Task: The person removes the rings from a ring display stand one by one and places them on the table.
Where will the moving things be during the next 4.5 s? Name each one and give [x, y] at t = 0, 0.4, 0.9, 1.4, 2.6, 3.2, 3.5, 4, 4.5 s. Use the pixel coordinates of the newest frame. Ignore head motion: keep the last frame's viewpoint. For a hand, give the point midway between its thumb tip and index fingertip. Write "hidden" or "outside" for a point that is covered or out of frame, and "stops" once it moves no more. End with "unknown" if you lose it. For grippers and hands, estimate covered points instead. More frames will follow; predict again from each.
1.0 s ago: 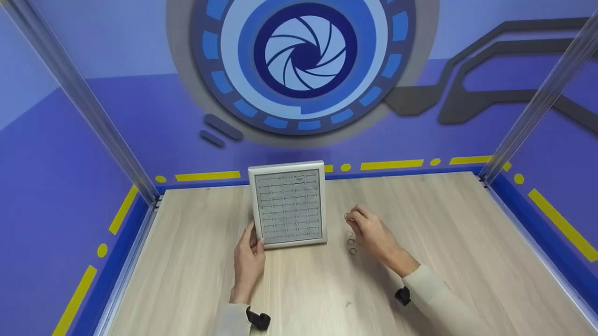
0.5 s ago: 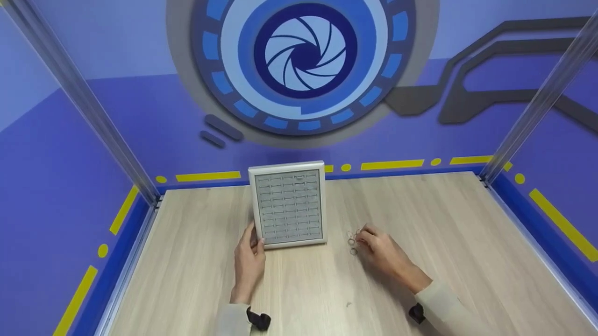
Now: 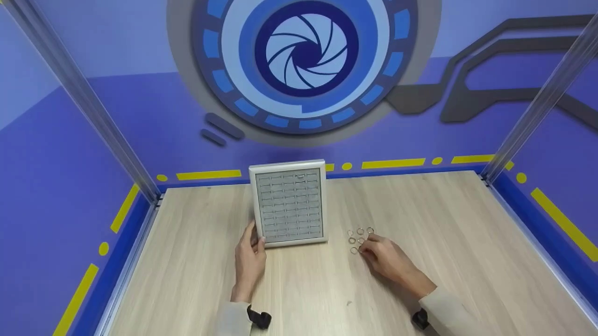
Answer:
right hand: [365, 255] [366, 256] [367, 256] [366, 250] [325, 198] [314, 187] [311, 184] [304, 180] [303, 179]

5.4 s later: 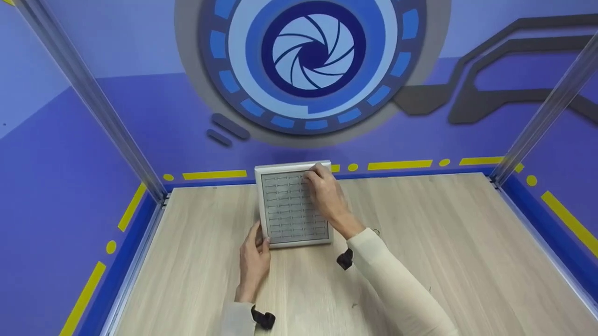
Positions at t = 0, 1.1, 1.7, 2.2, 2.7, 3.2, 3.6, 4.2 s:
shiny silver ring: [306, 176] [323, 188] [351, 210] [366, 226] [374, 238] [377, 246] [379, 250] [379, 250]
right hand: [308, 181] [326, 194] [354, 216] [371, 233] [378, 247] [381, 254] stops

